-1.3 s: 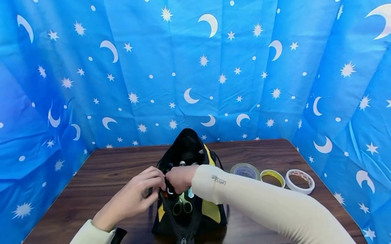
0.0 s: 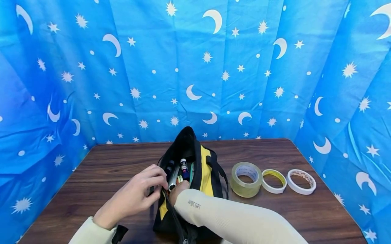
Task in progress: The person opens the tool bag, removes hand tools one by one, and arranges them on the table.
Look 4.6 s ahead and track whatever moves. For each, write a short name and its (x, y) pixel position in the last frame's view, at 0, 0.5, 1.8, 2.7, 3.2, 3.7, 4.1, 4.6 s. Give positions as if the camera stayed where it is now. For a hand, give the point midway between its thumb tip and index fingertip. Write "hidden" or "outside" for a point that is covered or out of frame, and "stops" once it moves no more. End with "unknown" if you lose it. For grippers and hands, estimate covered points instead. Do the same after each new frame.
light green scissors: (181, 180) (180, 180) hidden (197, 153) (243, 185) (244, 210) (239, 215) (236, 214)
right hand: (173, 200) (174, 190) (180, 168) (198, 149) (245, 185) (243, 209) (240, 218) (236, 219)

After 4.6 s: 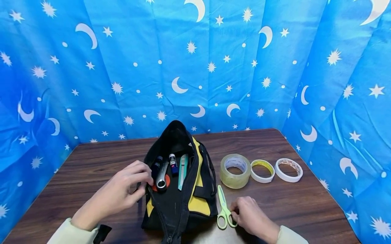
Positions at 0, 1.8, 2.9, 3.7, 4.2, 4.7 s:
black and yellow tool bag: (180, 182) (174, 184) (172, 186) (176, 183) stops
silver utility knife with round black knob: (162, 175) hidden hidden (197, 165) (246, 198) (248, 211)
right hand: (225, 213) (149, 178) (152, 173) (195, 179) (241, 209) (246, 224)

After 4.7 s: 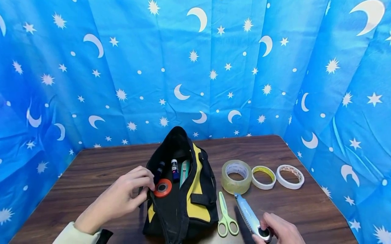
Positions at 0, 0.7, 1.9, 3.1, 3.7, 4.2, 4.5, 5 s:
black and yellow tool bag: (181, 186) (181, 186) (180, 186) (176, 190) (174, 190) stops
silver utility knife with round black knob: (250, 217) (248, 219) (244, 211) (241, 220) stops
right hand: (248, 229) (238, 226) (235, 204) (158, 172) (171, 181) (169, 179) (170, 181) (167, 177)

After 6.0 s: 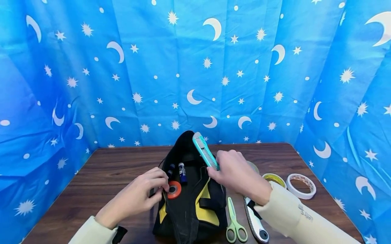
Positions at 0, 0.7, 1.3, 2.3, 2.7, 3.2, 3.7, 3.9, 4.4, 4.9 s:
teal box cutter: (206, 152) (255, 183) (277, 212) (277, 217) (278, 219) (280, 226) stops
left hand: (157, 189) (159, 188) (159, 187) (158, 187) (157, 185) (156, 185) (152, 186) (147, 187) (142, 189) (143, 188)
right hand: (204, 167) (252, 198) (273, 224) (270, 228) (263, 211) (184, 174) (177, 180) (185, 184) (202, 182) (193, 184)

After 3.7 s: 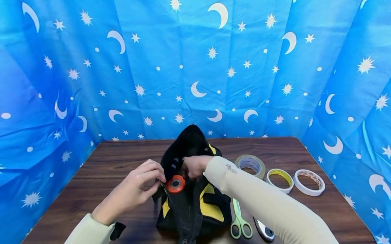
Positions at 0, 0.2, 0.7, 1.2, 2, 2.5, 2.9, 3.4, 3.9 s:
black and silver box cutter: hidden hidden (205, 177) (200, 172) (193, 164) (192, 156) (207, 151) (263, 170) (310, 208)
left hand: (155, 182) (150, 183) (144, 185) (145, 185) (147, 184) (153, 182) stops
right hand: (180, 176) (189, 179) (206, 178) (197, 179) (193, 166) (194, 158) (210, 157) (262, 179) (304, 218)

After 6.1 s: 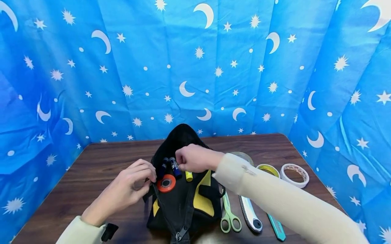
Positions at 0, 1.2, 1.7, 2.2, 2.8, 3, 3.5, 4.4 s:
black and yellow tool bag: (185, 184) (185, 184) (181, 183) (171, 187) (175, 187) stops
yellow glue stick: (189, 176) (185, 164) (179, 163) (173, 158) (221, 149) (257, 157) (315, 194) (315, 203)
left hand: (145, 182) (142, 186) (128, 184) (120, 188) (126, 191) stops
right hand: (173, 165) (178, 176) (178, 174) (172, 164) (214, 151) (247, 159) (306, 196) (308, 201)

